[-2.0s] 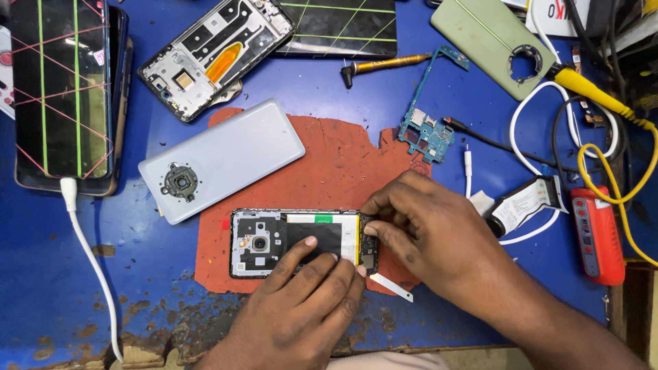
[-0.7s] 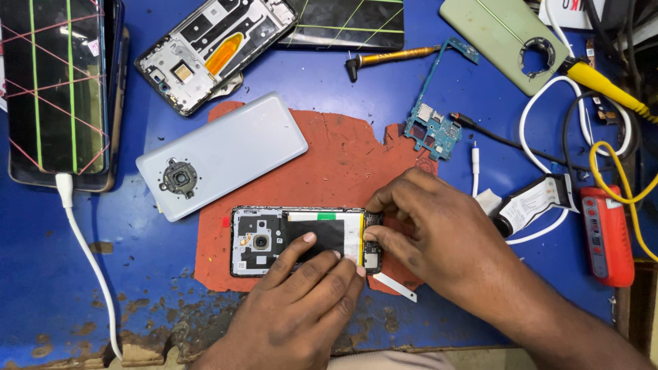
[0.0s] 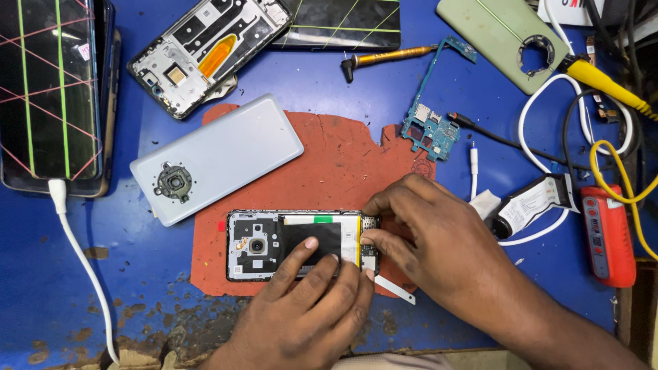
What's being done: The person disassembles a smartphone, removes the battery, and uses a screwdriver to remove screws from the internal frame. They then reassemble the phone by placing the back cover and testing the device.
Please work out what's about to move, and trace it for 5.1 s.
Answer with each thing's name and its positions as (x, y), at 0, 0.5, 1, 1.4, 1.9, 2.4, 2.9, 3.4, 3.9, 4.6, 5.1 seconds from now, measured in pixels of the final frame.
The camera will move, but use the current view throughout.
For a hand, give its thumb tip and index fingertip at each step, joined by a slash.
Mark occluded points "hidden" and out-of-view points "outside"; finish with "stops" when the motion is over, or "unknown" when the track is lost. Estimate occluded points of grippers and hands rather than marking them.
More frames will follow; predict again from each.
gold precision screwdriver: (394, 54) (394, 54) (394, 54) (394, 54) (394, 54) (394, 54) (394, 54) (386, 56) outside (421, 156) (387, 163)
left hand: (350, 303)/(360, 278) (349, 306)/(361, 279) (349, 308)/(360, 280) (350, 307)/(360, 279) (350, 309)/(361, 280) (354, 310)/(358, 288) (354, 306)/(362, 277) (353, 304)/(365, 267) (354, 303)/(364, 270) (352, 318)/(361, 276) (353, 316)/(362, 272)
right hand: (366, 239)/(372, 212) (382, 217)/(377, 212) (372, 236)/(373, 214) (370, 232)/(370, 213) (369, 237)/(376, 210) (378, 257)/(372, 218) (428, 239)/(417, 221) (415, 72)/(406, 55) (440, 18)/outside (401, 166)/(451, 132) (373, 176)/(412, 147)

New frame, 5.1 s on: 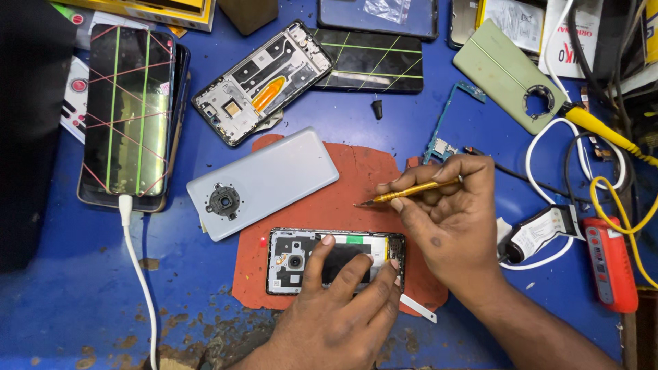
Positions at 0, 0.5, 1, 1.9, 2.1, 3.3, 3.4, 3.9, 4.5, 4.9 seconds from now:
gold precision screwdriver: (413, 190) (467, 217) (463, 219) (428, 246) (423, 241) (438, 241) (440, 241) (441, 240) (470, 191) (450, 194)
right hand: (402, 201)/(439, 178) (455, 226)/(495, 190) (451, 230)/(486, 196) (429, 257)/(442, 239) (430, 257)/(433, 238) (423, 257)/(430, 232) (422, 252)/(432, 225) (420, 254)/(432, 228) (448, 201)/(483, 173) (437, 206)/(465, 180)

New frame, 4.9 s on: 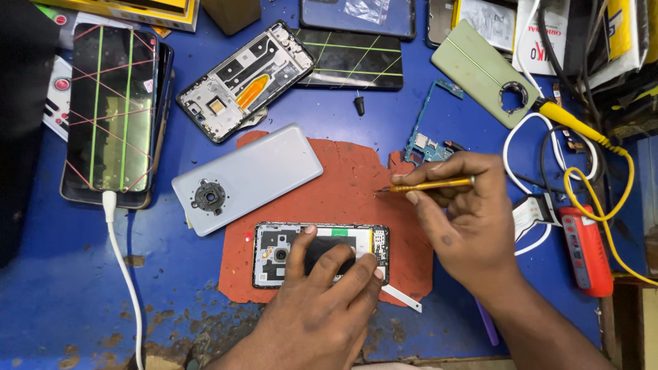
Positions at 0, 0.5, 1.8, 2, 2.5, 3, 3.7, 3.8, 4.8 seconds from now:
gold precision screwdriver: (430, 185) (453, 232) (433, 273) (437, 274) (426, 274) (423, 278) (383, 269) (408, 267) (410, 266)
left hand: (363, 316)/(375, 279) (365, 289)/(355, 261) (356, 281)/(351, 273) (342, 284)/(348, 269) (349, 299)/(354, 289) (344, 302)/(355, 287) (350, 298)/(355, 279) (349, 299)/(356, 279) (343, 300)/(356, 273)
right hand: (418, 197)/(443, 170) (438, 244)/(482, 218) (417, 281)/(460, 266) (421, 279)/(466, 265) (407, 279)/(431, 262) (402, 281)/(413, 265) (394, 286)/(398, 269) (395, 286)/(398, 263) (386, 291)/(387, 264)

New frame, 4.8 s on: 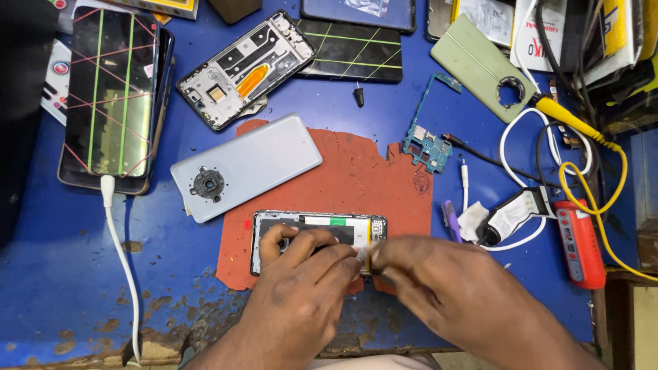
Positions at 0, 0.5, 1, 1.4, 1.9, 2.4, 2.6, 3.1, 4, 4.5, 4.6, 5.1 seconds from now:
gold precision screwdriver: (407, 255) (409, 254) (439, 285) (431, 289) (421, 295) (468, 254) (449, 243) (429, 235) (410, 218) (406, 212) hidden hidden
left hand: (340, 288)/(354, 262) (343, 287)/(356, 262) (357, 285)/(353, 277) (355, 286)/(350, 277) (355, 285)/(353, 276) (367, 294)/(362, 250) (370, 294)/(368, 248) (377, 295)/(367, 241) (377, 294)/(365, 236) stops
right hand: (382, 279)/(384, 252) (397, 266)/(405, 238) (416, 288)/(470, 271) (409, 290)/(459, 276) (403, 296)/(445, 283) (445, 259)/(498, 243) (433, 251)/(465, 235) (418, 240)/(450, 223) (400, 232)/(410, 209) (392, 231)/(403, 203) stops

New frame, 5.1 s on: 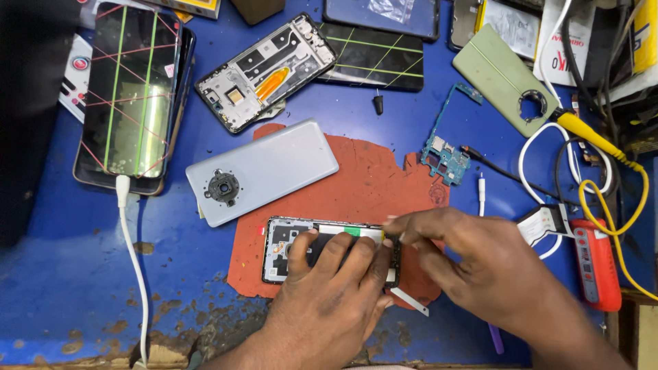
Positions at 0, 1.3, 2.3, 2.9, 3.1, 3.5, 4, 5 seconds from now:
gold precision screwdriver: hidden (479, 218) (413, 276) (414, 291) (413, 292) (427, 239) (429, 229) (424, 225)
left hand: (387, 303)/(379, 247) (172, 335)/(164, 306) (90, 282)/(87, 264) (111, 282)/(110, 266) (124, 288)/(124, 275) (305, 327)/(317, 313) (343, 340)/(332, 282) (346, 338)/(336, 279)
right hand: (406, 241)/(419, 219) (468, 207)/(476, 188) (419, 268)/(394, 237) (416, 279)/(394, 249) (417, 277)/(394, 247) (405, 248)/(415, 228) stops

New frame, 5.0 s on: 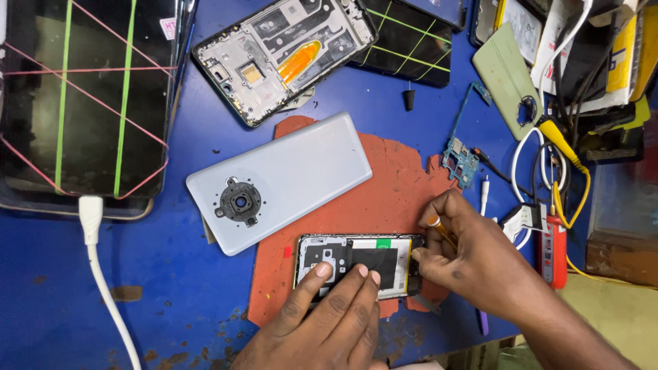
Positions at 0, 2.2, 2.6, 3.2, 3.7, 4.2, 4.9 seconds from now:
gold precision screwdriver: (442, 230) hidden hidden hidden (445, 251) (499, 293) (541, 313)

